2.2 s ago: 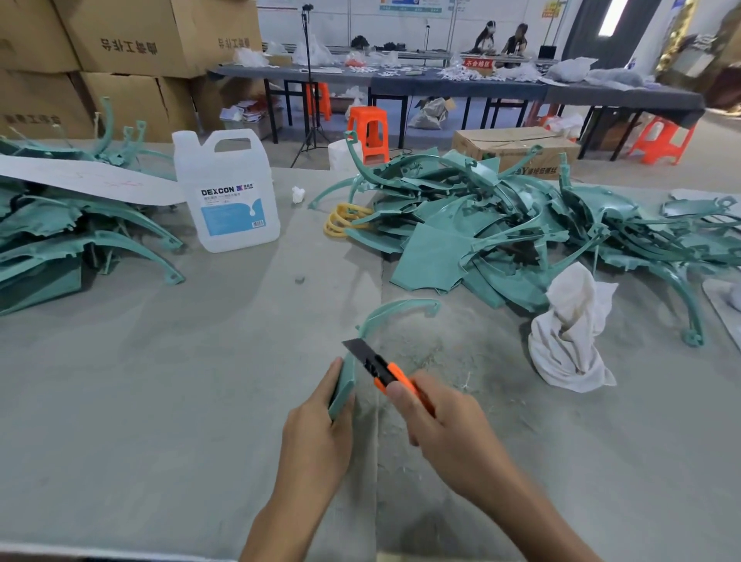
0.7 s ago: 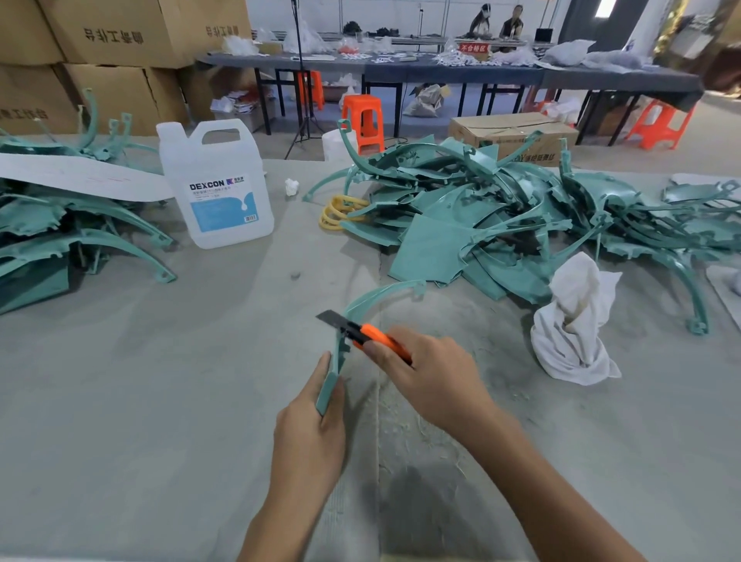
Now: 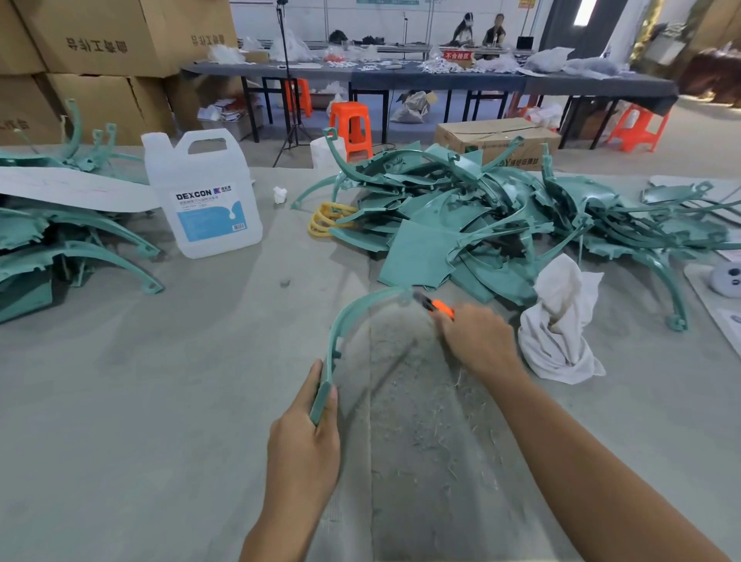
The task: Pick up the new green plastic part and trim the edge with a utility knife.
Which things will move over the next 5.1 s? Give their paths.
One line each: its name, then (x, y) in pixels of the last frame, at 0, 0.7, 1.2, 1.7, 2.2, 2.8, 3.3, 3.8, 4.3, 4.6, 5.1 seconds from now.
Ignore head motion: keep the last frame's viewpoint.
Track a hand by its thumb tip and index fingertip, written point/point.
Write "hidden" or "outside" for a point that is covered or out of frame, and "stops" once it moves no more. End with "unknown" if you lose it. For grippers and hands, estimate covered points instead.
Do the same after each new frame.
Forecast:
green plastic part with curved arm: (330, 362) (325, 373) (326, 374) (318, 370) (272, 376) (211, 404) (230, 411) (228, 420) (225, 417) (232, 425) (226, 435)
orange utility knife: (440, 308) (388, 395) (417, 311) (439, 303) (438, 300) (402, 370) (465, 360) (428, 366) (440, 358) (420, 371) (420, 362)
left hand: (330, 383)/(330, 368) (303, 413)/(305, 353) (303, 419)/(303, 360) (298, 410)/(301, 355) (260, 425)/(263, 419) (347, 359)/(349, 357) (343, 354)/(337, 381) (349, 361)/(344, 373) (357, 342)/(339, 351) (369, 339)/(343, 347) (365, 336)/(338, 346)
right hand: (437, 304)/(457, 319) (392, 407)/(418, 410) (408, 309)/(435, 329) (435, 302)/(455, 325) (405, 295)/(408, 302) (365, 361)/(375, 379) (432, 358)/(457, 381) (423, 376)/(433, 387) (436, 368)/(440, 382) (415, 380)/(418, 371) (414, 368)/(417, 365)

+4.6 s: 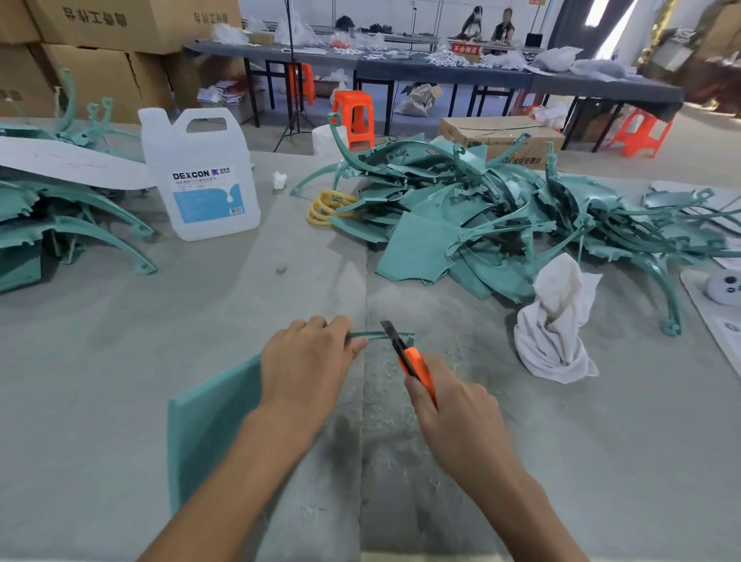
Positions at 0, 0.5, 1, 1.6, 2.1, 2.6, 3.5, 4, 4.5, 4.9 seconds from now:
green plastic part with curved arm: (222, 411) (216, 421) (213, 422) (226, 445) (223, 455) (227, 461) (306, 475) (283, 362) (327, 249) (347, 249)
orange utility knife: (415, 365) (415, 356) (435, 333) (430, 316) (417, 324) (403, 340) (445, 320) (428, 355) (399, 369) (377, 371)
left hand: (365, 331)/(338, 338) (361, 327)/(333, 336) (345, 325)/(333, 350) (353, 338)/(340, 368) (350, 345)/(335, 374) (351, 349)/(342, 380) (325, 408)/(339, 388) (326, 424)/(295, 343) (338, 321)/(331, 310) (351, 317)/(344, 311)
right hand: (409, 374)/(413, 365) (409, 362)/(412, 359) (434, 346)/(421, 335) (424, 327)/(422, 325) (417, 333)/(418, 324) (404, 349)/(405, 331) (408, 312)/(413, 317) (400, 330)/(397, 348) (402, 374)/(392, 346) (390, 378)/(375, 345)

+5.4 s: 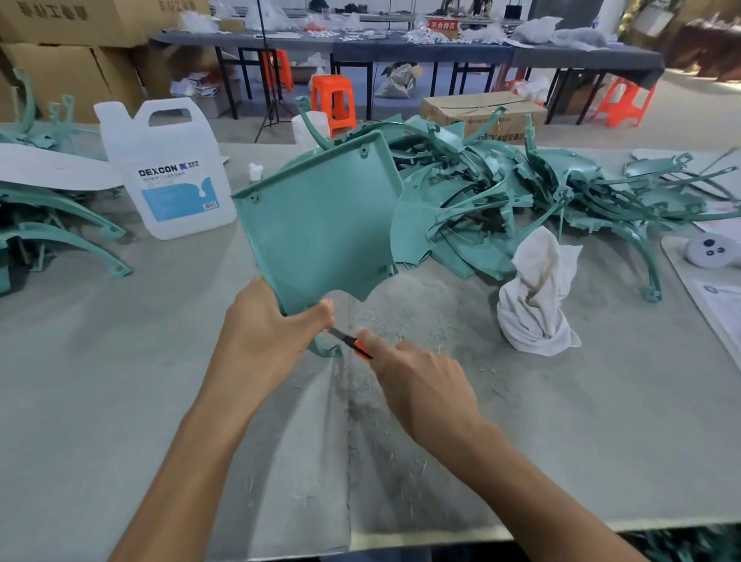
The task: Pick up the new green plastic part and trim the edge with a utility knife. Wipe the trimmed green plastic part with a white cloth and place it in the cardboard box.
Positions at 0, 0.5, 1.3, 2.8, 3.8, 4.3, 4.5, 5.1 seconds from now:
green plastic part with curved arm: (321, 232) (242, 270) (273, 408) (283, 405) (268, 411) (296, 402) (330, 412) (294, 438)
orange utility knife: (360, 346) (383, 351) (354, 369) (350, 380) (484, 384) stops
white cloth: (538, 293) (538, 293) (538, 293) (538, 293) (535, 287) (484, 284) (349, 329) (271, 332)
left hand: (328, 302)/(323, 300) (310, 316)/(310, 298) (308, 450)/(237, 391) (299, 425)/(241, 390) (226, 424)/(206, 374) (278, 396)/(297, 377) (332, 393)/(330, 367) (263, 337)/(311, 322)
right hand: (387, 357)/(360, 321) (341, 323)/(334, 348) (364, 369)/(361, 356) (364, 373)/(361, 355) (500, 317)/(524, 279) (483, 298)/(497, 285) (336, 328)/(342, 304) (286, 330)/(284, 308)

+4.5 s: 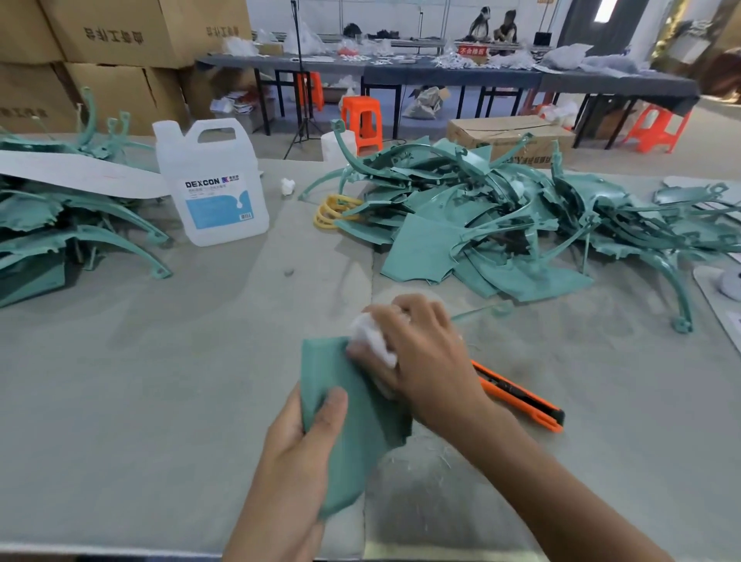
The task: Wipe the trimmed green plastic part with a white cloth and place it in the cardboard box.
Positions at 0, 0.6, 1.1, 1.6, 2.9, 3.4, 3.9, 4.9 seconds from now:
green plastic part with curved arm: (353, 417) (318, 438) (320, 374) (353, 320) (367, 401) (286, 433) hidden hidden
white cloth: (373, 340) (295, 341) (350, 310) (409, 396) (389, 291) (429, 292) (615, 323) (615, 323)
left hand: (356, 399)/(354, 374) (295, 341)/(340, 330) (282, 340)/(302, 305) (380, 387)/(383, 316) (362, 436)/(354, 350) (258, 488)/(280, 429) unknown
right hand: (360, 338)/(367, 315) (317, 336)/(315, 315) (362, 303)/(375, 297) (375, 314)/(357, 315) (402, 285)/(394, 277) (482, 231)/(473, 235) unknown

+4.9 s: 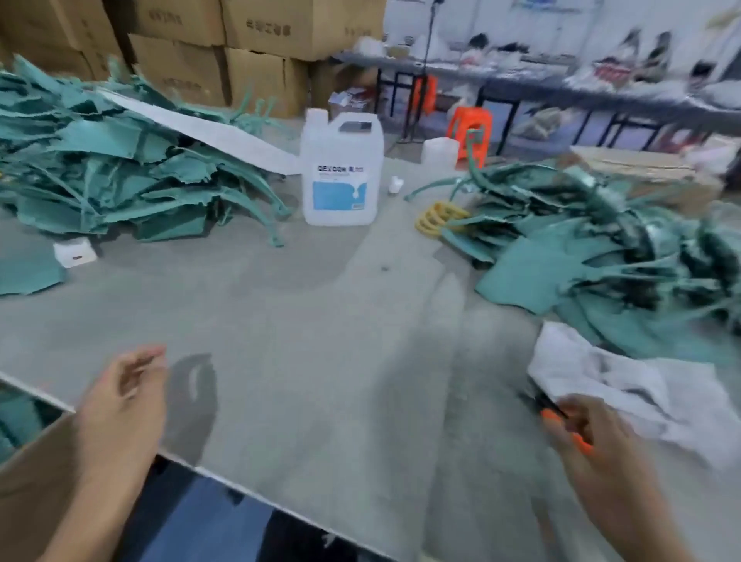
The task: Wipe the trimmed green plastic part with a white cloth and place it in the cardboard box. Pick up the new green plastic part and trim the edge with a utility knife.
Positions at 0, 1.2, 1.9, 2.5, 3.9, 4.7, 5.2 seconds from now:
orange utility knife: hidden (618, 459) (618, 459) (618, 459) (517, 418) (521, 409) (519, 409)
green plastic part with curved arm: hidden hidden outside (494, 399) (446, 393) stops

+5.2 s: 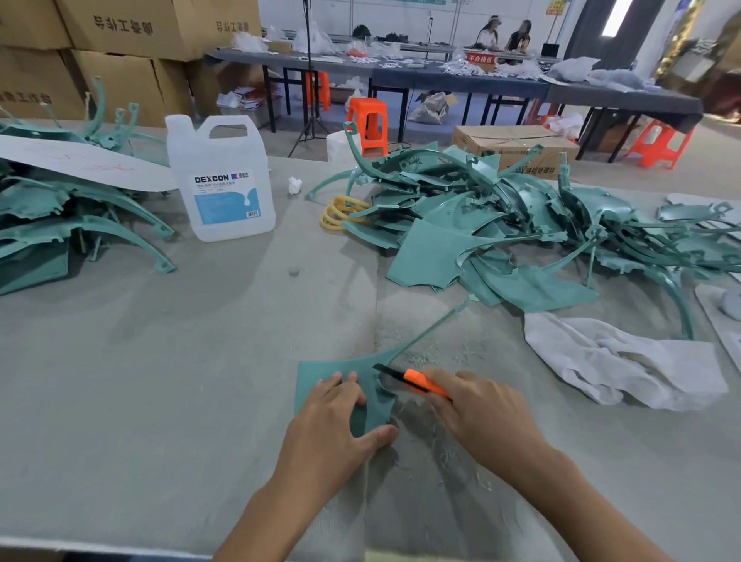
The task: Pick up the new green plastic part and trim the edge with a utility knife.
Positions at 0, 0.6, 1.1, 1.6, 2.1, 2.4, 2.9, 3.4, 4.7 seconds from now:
orange utility knife: (419, 381) (420, 375) (455, 337) (487, 330) (425, 384) (439, 349) (449, 305) (460, 303) (461, 369)
green plastic part with curved arm: (353, 388) (376, 404) (387, 417) (392, 423) (390, 414) (389, 414) (384, 409) (385, 409) (258, 439)
left hand: (398, 430)/(368, 408) (412, 443)/(373, 384) (423, 456)/(384, 405) (422, 456)/(384, 409) (431, 432)/(388, 402) (431, 434)/(391, 402) (429, 424)/(387, 402) (425, 428)/(383, 405) (401, 357)/(387, 378)
right hand: (426, 388)/(422, 369) (426, 385)/(420, 359) (460, 345)/(458, 331) (500, 331)/(500, 338) (431, 392)/(418, 371) (444, 355)/(433, 342) (459, 317)/(459, 294) (469, 309)/(463, 293) (458, 379)/(457, 384)

